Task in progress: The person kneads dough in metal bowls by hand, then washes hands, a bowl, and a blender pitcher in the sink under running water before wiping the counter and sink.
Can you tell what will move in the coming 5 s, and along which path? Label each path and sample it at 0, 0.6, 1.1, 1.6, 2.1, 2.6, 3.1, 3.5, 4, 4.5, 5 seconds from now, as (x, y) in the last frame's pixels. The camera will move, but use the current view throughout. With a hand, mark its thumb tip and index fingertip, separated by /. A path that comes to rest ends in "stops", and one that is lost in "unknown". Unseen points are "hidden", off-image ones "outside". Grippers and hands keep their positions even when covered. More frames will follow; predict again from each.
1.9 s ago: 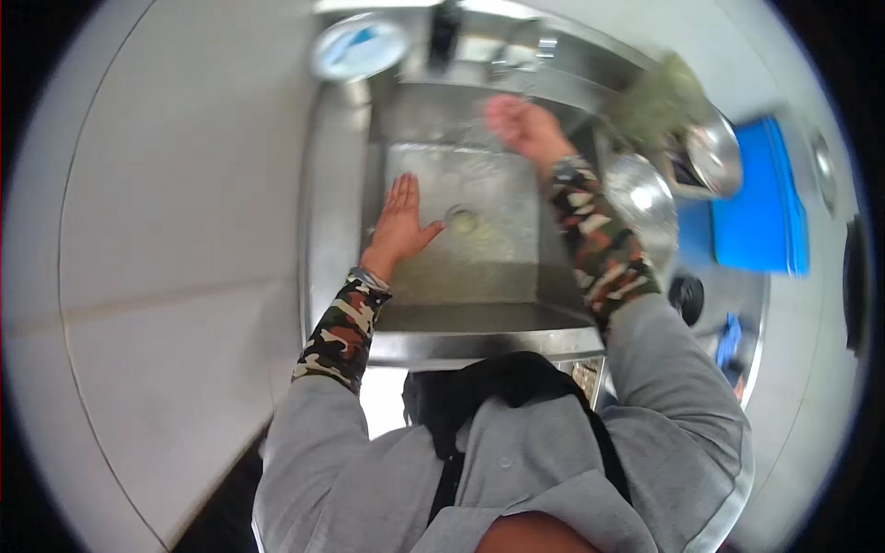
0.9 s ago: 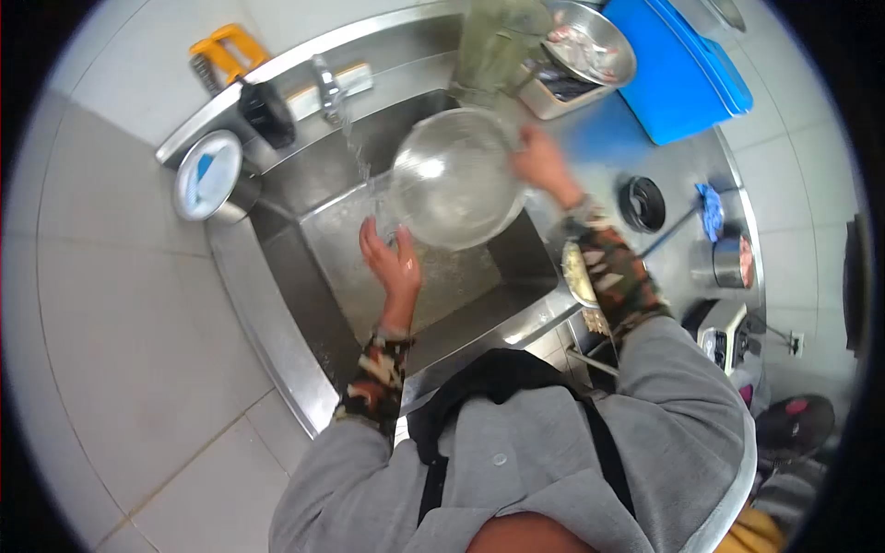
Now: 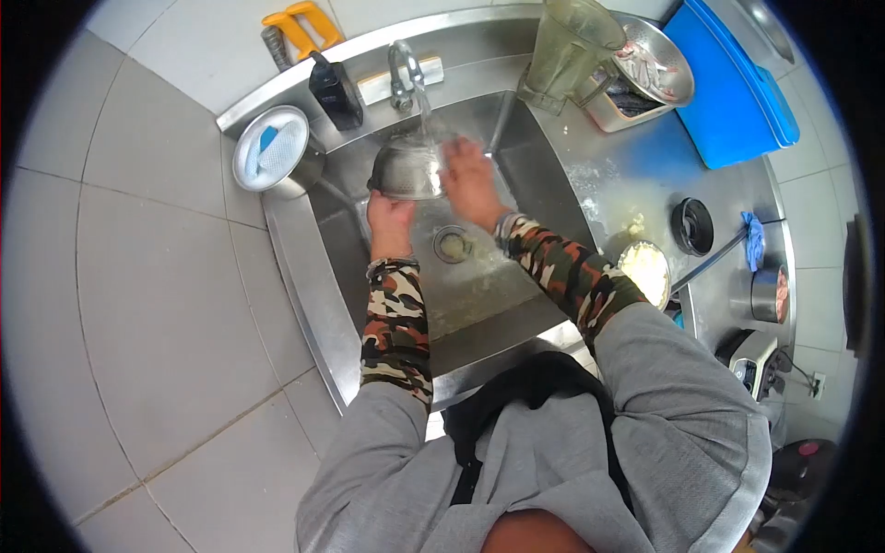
empty stainless steel bowl: (412, 167) (458, 204) (430, 215) (418, 208) (416, 184) (437, 176) (433, 209) (426, 186) (515, 227) hidden hidden
left hand: (377, 183)/(390, 169) (412, 211)/(419, 217) (383, 208)/(383, 190) (373, 231)/(374, 225) (415, 209)/(396, 202) (380, 178)/(398, 174) (473, 234)/(470, 223) (369, 246)/(382, 238) (387, 259)/(413, 235) (521, 267)/(506, 263) (597, 173)/(574, 166)
right hand: (441, 174)/(439, 156) (438, 214)/(438, 210) (417, 163)/(410, 155) (466, 167)/(480, 177) (434, 152)/(443, 144) (438, 136)/(433, 130) (476, 189)/(475, 186) (489, 174)/(489, 156) (559, 214)/(552, 203) unknown

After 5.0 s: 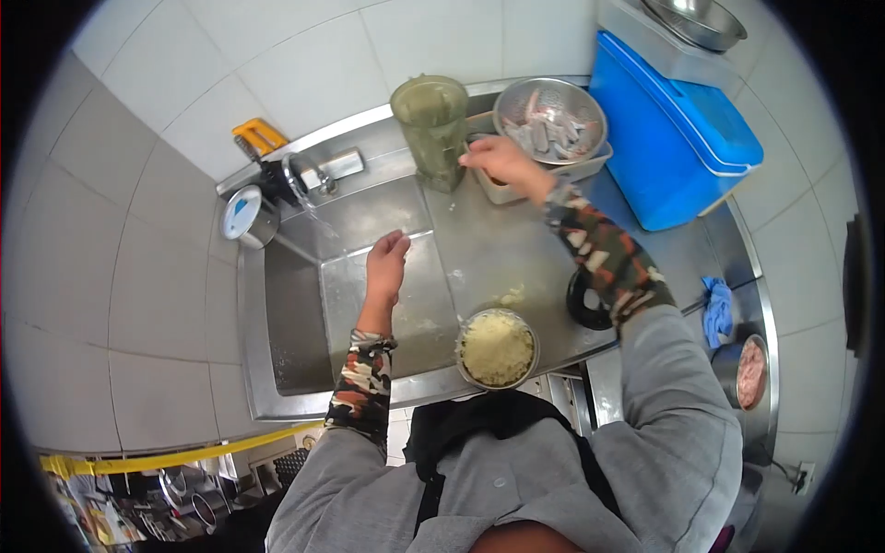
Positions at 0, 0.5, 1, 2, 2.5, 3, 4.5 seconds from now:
translucent green blender pitcher: (433, 131) (361, 228) (362, 254) (376, 250) stops
small metal sink strainer: (387, 304) (387, 304) (387, 304) (386, 308) (397, 312) (440, 353) (394, 291)
left hand: (406, 237)/(403, 233) (303, 282)/(304, 280) (352, 309)/(352, 309) (372, 299)/(368, 295) (382, 312)/(379, 308) (429, 363)/(427, 344) (387, 311)/(384, 305)
right hand: (466, 152)/(471, 152) (343, 215)/(362, 228) (366, 275)/(370, 275) (395, 338)/(409, 327) (394, 355)/(400, 343) (520, 480)/(525, 475) (529, 500)/(531, 498)

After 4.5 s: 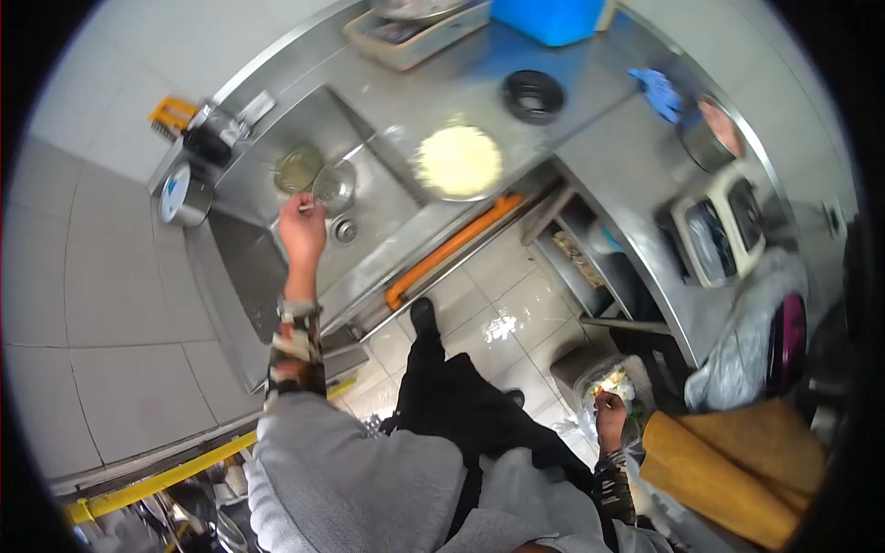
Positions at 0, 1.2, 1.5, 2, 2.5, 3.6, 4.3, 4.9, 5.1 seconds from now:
translucent green blender pitcher: (296, 171) (296, 171) (296, 171) (296, 171) (296, 171) (296, 171) (276, 112) (636, 25) (663, 45)
round black blender lid: (532, 95) (423, 52) (259, 169) (266, 168) (196, 253) (212, 309) stops
small metal sink strainer: (333, 187) (331, 248) stops
sieve full of pale yellow pulp: (458, 162) (458, 162) (458, 162) (458, 162) (458, 162) (458, 162) (458, 162) (488, 154) (534, 133)
left hand: (331, 209)/(326, 204) (268, 191)/(281, 190) (244, 188)/(267, 182) (252, 159)/(244, 153) (200, 262)/(193, 253) (212, 325)/(188, 309) (273, 277)/(257, 256) (449, 207)/(459, 226) (487, 199)/(491, 219)
right hand: (598, 398)/(599, 396) (438, 74)/(438, 56) (242, 152)/(253, 148) (220, 152)/(220, 154) (224, 149)/(222, 152) (275, 137)/(275, 125) (296, 79)/(301, 89) outside/(657, 0) (673, 9)/(685, 28)

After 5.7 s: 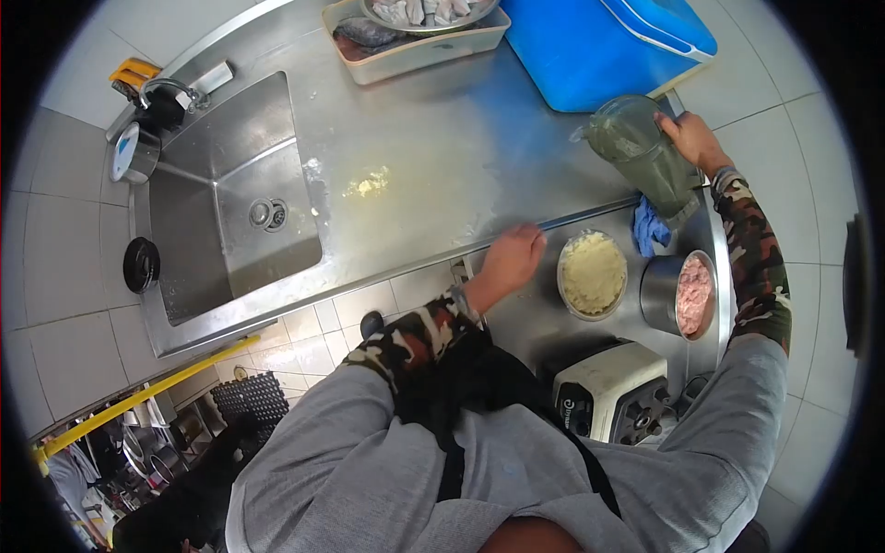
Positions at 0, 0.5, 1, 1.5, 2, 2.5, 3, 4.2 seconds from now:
translucent green blender pitcher: (642, 156) (581, 154) (499, 142) (444, 101) (205, 133) (267, 156) (238, 154) (240, 177)
left hand: (550, 251)/(539, 247) (540, 212)/(533, 179) (441, 216)/(423, 174) (225, 202)/(228, 198) (204, 236)/(204, 231) (205, 174)/(203, 163) (178, 111)/(196, 99) (203, 176)/(205, 169)
right hand: (656, 114)/(680, 134) (576, 117)/(611, 130) (455, 109)/(500, 105) (345, 54)/(389, 34) (184, 85)/(204, 97) (272, 184)/(267, 175) (226, 150)/(232, 146) (196, 144)/(198, 140)

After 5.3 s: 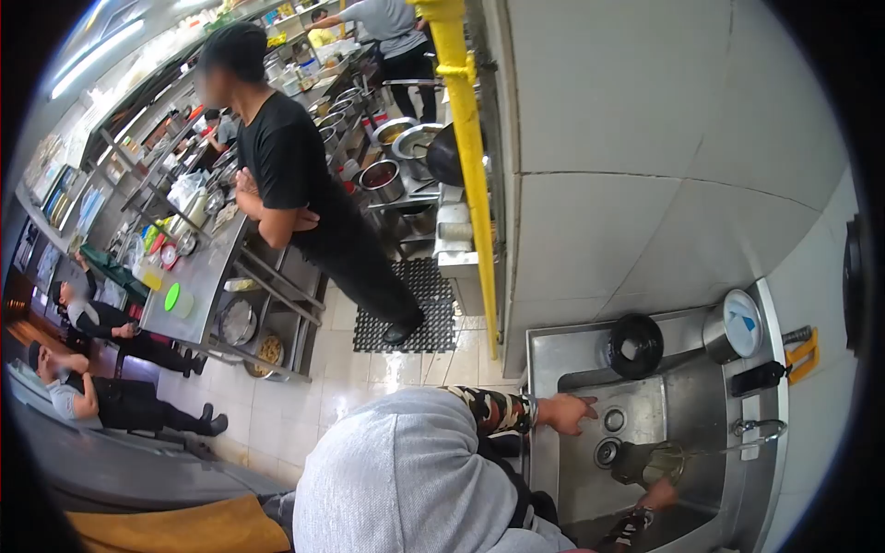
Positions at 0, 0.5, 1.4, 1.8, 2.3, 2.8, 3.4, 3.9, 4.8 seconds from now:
translucent green blender pitcher: (647, 463) (647, 463) (647, 463) (647, 463) (673, 453) outside hidden hidden outside
left hand: (580, 431)/(595, 413) (727, 442)/(731, 444) (729, 440)/(725, 455) (698, 425)/(698, 419) (628, 429)/(631, 423) (627, 500)/(637, 492) outside outside outside
right hand: (668, 462)/(665, 466) (728, 434)/(724, 424) (723, 423)/(716, 422) (637, 482)/(633, 501) (678, 460)/(670, 464) unknown

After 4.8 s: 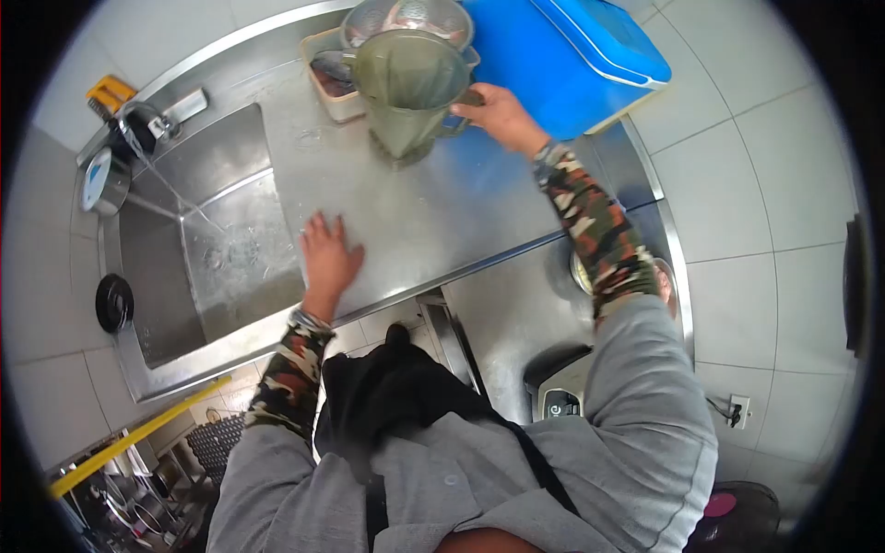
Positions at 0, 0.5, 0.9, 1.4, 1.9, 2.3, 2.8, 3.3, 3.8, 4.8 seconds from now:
round black blender lid: (113, 303) (113, 303) (113, 303) (113, 303) (113, 303) (113, 303) (113, 303) (135, 260) (159, 194) (306, 3)
left hand: (358, 245)/(336, 214) (508, 291)/(510, 263) (442, 271)/(439, 234) (220, 289)/(212, 277) (163, 408)/(154, 403) (170, 379)/(151, 381) (146, 330)/(115, 331) (146, 275)/(142, 274) (135, 199)/(152, 184) (168, 148)/(175, 141)
right hand: (455, 111)/(458, 98) (472, 154)/(503, 144) (513, 172)/(537, 167) (319, 253)/(342, 210) (263, 339)/(243, 286) (143, 344)/(148, 303) (167, 167)/(167, 166) (150, 156)/(148, 158) (134, 176)/(157, 167) (299, 44)/(328, 7)

